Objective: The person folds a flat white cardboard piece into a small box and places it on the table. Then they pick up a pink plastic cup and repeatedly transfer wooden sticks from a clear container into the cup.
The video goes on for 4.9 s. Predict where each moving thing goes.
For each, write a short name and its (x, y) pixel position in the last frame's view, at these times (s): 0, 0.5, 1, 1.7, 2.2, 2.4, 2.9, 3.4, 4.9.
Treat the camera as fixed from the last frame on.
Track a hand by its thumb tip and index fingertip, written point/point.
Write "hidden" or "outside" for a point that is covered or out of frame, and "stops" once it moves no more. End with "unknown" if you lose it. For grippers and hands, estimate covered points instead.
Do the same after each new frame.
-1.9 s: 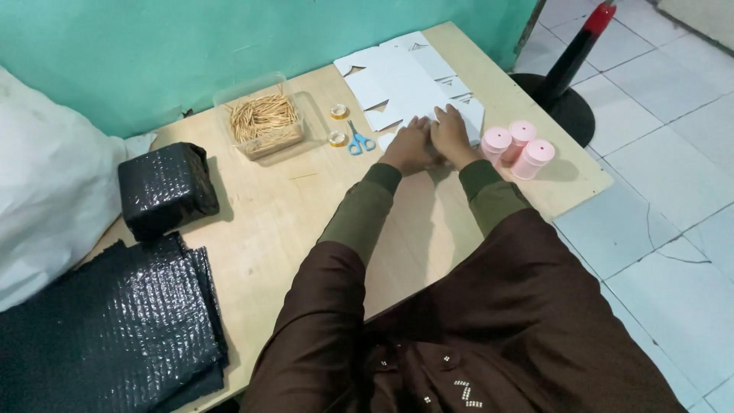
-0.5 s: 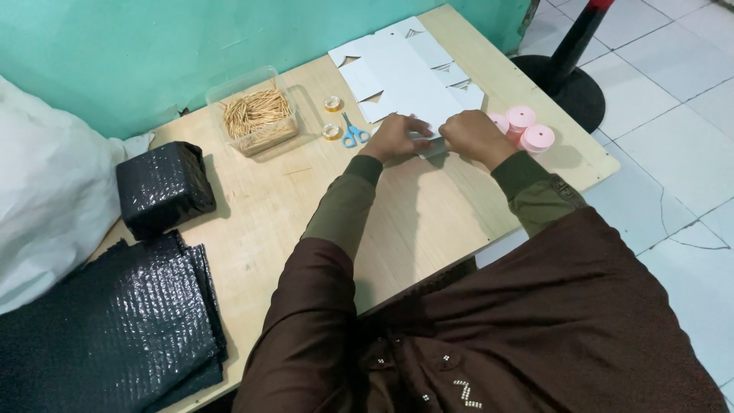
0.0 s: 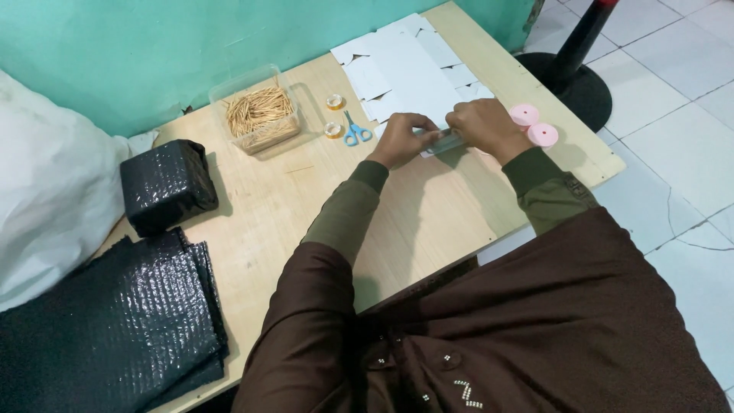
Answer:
white cardboard box blank: (408, 76) (408, 71) (408, 54) (300, 113) (264, 188) (268, 198) (272, 228) (299, 223) (294, 225)
left hand: (439, 135)/(437, 132) (413, 118)/(415, 109) (372, 110)/(373, 107) (219, 116)/(206, 106) (190, 195)/(180, 189) (203, 194)/(180, 197) (201, 242)/(157, 233) (277, 311)/(265, 286) (241, 296)/(236, 295)
right hand: (457, 120)/(464, 129) (454, 111)/(434, 102) (462, 83)/(436, 56) (330, 135)/(339, 113) (302, 262)/(311, 241) (315, 274)/(316, 256) (359, 259)/(362, 240) (373, 173)/(364, 139) (275, 241)/(275, 241)

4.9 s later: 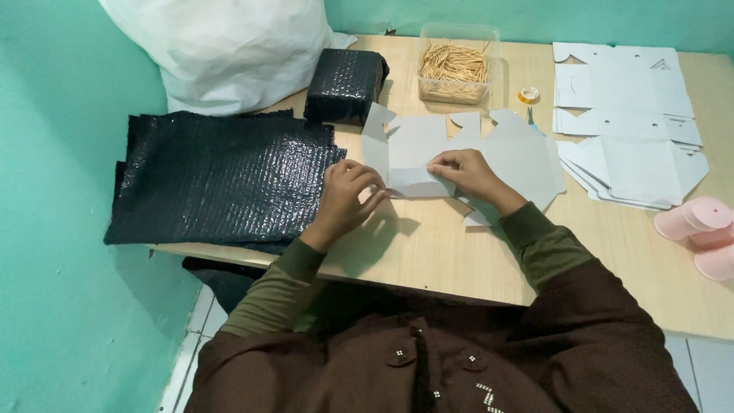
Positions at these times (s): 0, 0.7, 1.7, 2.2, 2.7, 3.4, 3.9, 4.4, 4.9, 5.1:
white cardboard box blank: (459, 163) (464, 163) (471, 165) (469, 163) (468, 171) (460, 165) (454, 163) (434, 208) (439, 210) (430, 209)
left hand: (386, 191)/(383, 188) (414, 181)/(412, 179) (412, 197)/(412, 189) (415, 191)/(414, 187) (412, 190)/(414, 185) (412, 190)/(414, 186) (411, 201)/(414, 183) (410, 318)/(443, 261) (417, 294)/(438, 264) (440, 286)/(443, 265)
right hand: (431, 168)/(429, 168) (428, 176)/(424, 175) (429, 197)/(424, 192) (430, 200)/(422, 176) (494, 236)/(483, 224) (466, 197)/(463, 197) (494, 210)/(480, 204) (499, 220)/(488, 229) (480, 286)/(478, 276) (507, 243)/(498, 237)

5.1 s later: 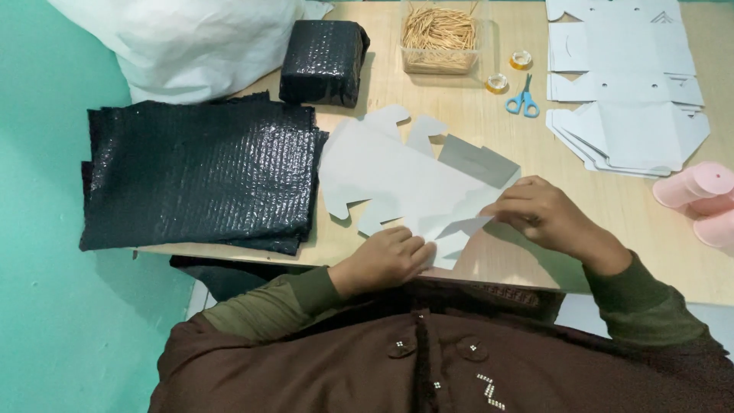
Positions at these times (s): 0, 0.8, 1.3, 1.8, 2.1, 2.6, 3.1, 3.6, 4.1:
white cardboard box blank: (415, 189) (430, 174) (428, 177) (426, 185) (431, 182) (434, 174) (434, 177) (452, 178) (457, 175)
left hand: (430, 268)/(432, 247) (463, 199)/(456, 203) (465, 207)/(481, 193) (387, 255)/(418, 229) (423, 226)/(421, 222) (459, 221)/(461, 212) (468, 233)/(480, 216) (400, 172)/(412, 171) (430, 220)/(424, 220)
right hand: (497, 220)/(488, 214) (510, 220)/(511, 215) (479, 220)/(483, 216) (496, 225)/(479, 215) (484, 221)/(477, 217) (474, 219)/(466, 213) (520, 204)/(520, 164) (524, 203)/(487, 191) (488, 226)/(488, 219)

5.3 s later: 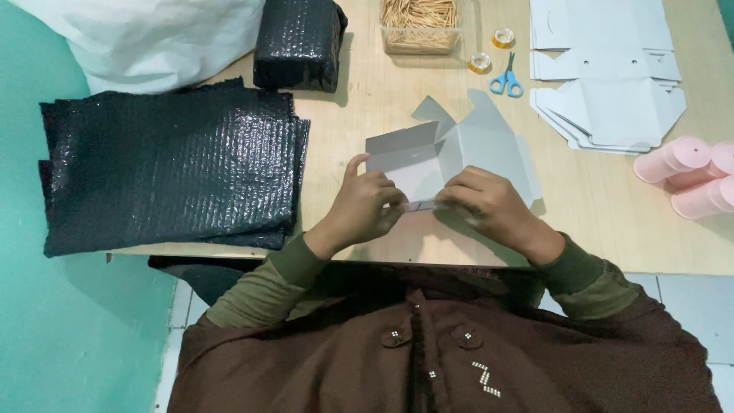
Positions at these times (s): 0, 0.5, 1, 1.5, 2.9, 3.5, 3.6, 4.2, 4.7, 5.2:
white cardboard box blank: (447, 158) (437, 148) (426, 141) (434, 136) (422, 148) (421, 148) (420, 148) (420, 146) (445, 139) (451, 146)
left hand: (402, 208)/(402, 205) (410, 221)/(408, 218) (386, 199)/(413, 196) (413, 185)/(417, 190) (435, 197)/(434, 193) (436, 204)/(438, 197) (436, 205)/(443, 194) (432, 209)/(440, 199) (386, 156)/(411, 156) (421, 172)/(404, 133)
right hand: (443, 193)/(442, 201) (430, 199)/(429, 207) (482, 157)/(473, 158) (448, 184)/(443, 180) (455, 187)/(441, 156) (462, 205)/(463, 199) (461, 203)/(460, 193) (459, 204)/(450, 185) (465, 147)/(498, 119) (479, 146)/(491, 128)

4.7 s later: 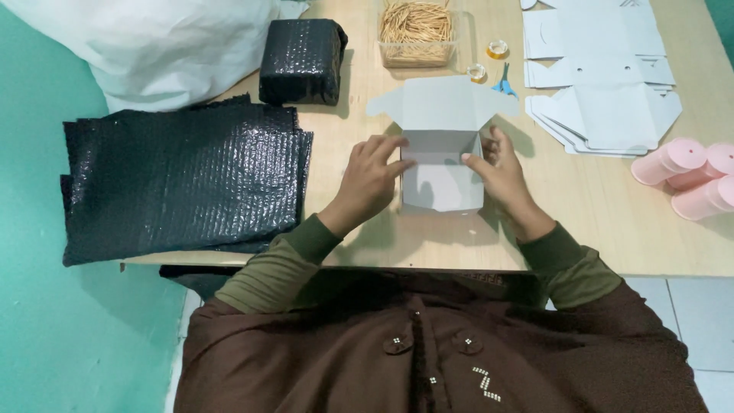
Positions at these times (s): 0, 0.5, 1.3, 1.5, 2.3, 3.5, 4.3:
white cardboard box blank: (442, 149) (448, 153) (377, 27) outside (339, 9) (344, 15) outside
left hand: (385, 167)/(409, 166) (419, 181)/(401, 145) (324, 72)/(315, 26) (280, 8)/outside (296, 16)/(306, 14) (284, 7)/(290, 17) outside
right hand: (461, 156)/(493, 129) (473, 154)/(486, 137) (418, 32)/(429, 9) outside outside outside outside

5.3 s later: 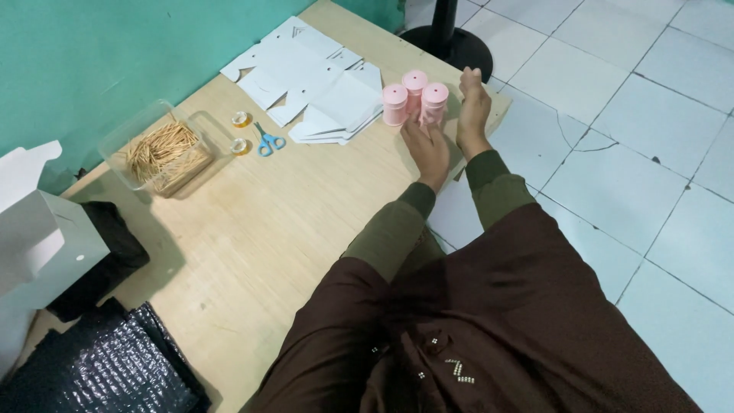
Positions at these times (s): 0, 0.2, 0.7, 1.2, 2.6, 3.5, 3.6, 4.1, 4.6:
pink plastic cup: (432, 110) (430, 110) (434, 104) (416, 64) (181, 191) (184, 197) (185, 198) (210, 212) (239, 233)
pink round cup lid: (435, 93) (432, 94) (436, 90) (418, 45) (169, 180) (169, 187) (168, 189) (206, 175) (237, 187)
left hand: (429, 118)/(416, 108) (436, 114)/(414, 99) (434, 113)/(421, 102) (402, 82)/(397, 61) (179, 204)/(144, 199) (176, 217)/(169, 216) (182, 218)/(169, 218) (206, 237)/(180, 220) (227, 267)/(205, 244)
right hand: (477, 73)/(467, 67) (461, 84)/(449, 83) (448, 90)/(436, 97) (429, 48)/(412, 57) (157, 183)/(156, 175) (133, 219)/(140, 194) (135, 222)/(136, 200) (173, 207)/(180, 179) (221, 212)/(222, 192)

